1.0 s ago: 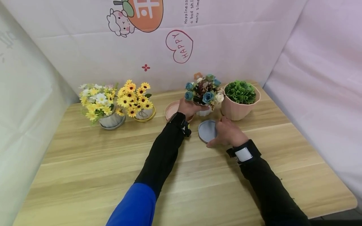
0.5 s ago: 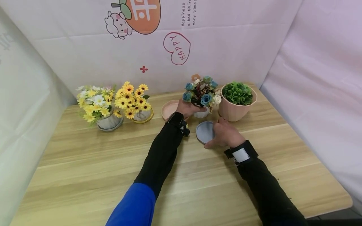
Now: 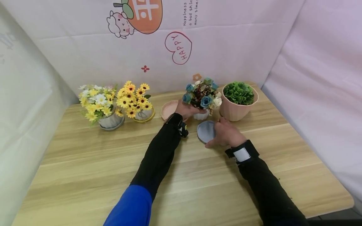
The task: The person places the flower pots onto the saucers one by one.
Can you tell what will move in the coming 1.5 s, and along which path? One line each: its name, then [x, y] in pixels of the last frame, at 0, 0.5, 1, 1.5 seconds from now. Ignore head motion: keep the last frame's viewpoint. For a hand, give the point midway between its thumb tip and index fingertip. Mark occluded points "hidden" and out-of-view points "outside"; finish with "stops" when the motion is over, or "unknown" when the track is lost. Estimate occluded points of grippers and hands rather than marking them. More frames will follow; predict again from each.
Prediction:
white pot of blue and cream roses: [202, 99] [198, 102] [194, 106] [192, 109]
left hand: [205, 101] [203, 105] [198, 108] [197, 111]

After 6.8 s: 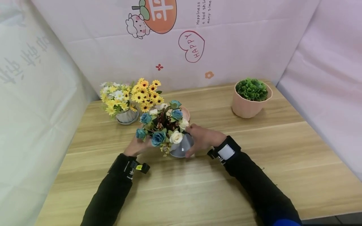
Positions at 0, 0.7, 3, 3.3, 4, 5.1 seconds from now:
white pot of blue and cream roses: hidden [176, 132] [123, 128] stops
gray-blue saucer: [182, 145] [179, 153] [135, 145] [133, 144] [132, 142] [133, 140]
right hand: [187, 143] [183, 143] [132, 134] [130, 131] [129, 131] [242, 99]

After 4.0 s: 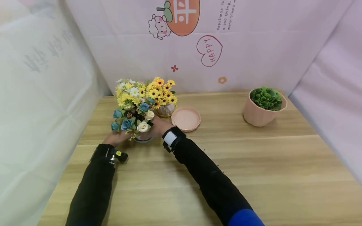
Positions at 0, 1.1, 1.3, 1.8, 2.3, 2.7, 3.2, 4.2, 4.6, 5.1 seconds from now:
pink saucer: [186, 119] [186, 119] [186, 119] [188, 118] [188, 119] [189, 123] [190, 131] [189, 141] stops
pink pot with green plant: [264, 107] [264, 107] [264, 107] [265, 106] [265, 106] [266, 106] [265, 106] [257, 111] [250, 114] [241, 117]
left hand: [133, 128] [172, 133] [179, 122] [186, 119] [185, 120] [186, 124] [185, 133] [186, 143] stops
right hand: [142, 127] [257, 105] [260, 111] [260, 113] [260, 113] [261, 113] [260, 113] [253, 119] [247, 122] [239, 127]

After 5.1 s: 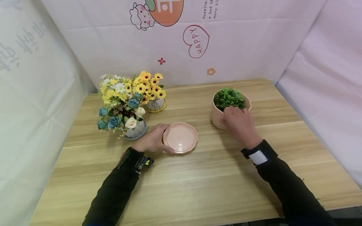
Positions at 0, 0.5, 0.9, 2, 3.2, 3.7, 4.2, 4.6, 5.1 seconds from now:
pink saucer: [180, 137] [180, 137] [180, 138] [179, 143] [179, 147] [180, 148] [180, 146] [178, 140] [180, 130]
pink pot with green plant: [230, 109] [223, 112] [219, 113] [188, 121] [180, 127] [181, 127] [178, 124] [175, 118] [179, 108]
left hand: [178, 138] [178, 138] [178, 138] [179, 138] [177, 131] [179, 133] [177, 129] [176, 124] [178, 114]
right hand: [229, 118] [222, 124] [218, 125] [192, 132] [193, 132] [189, 130] [187, 126] [185, 121] [187, 113]

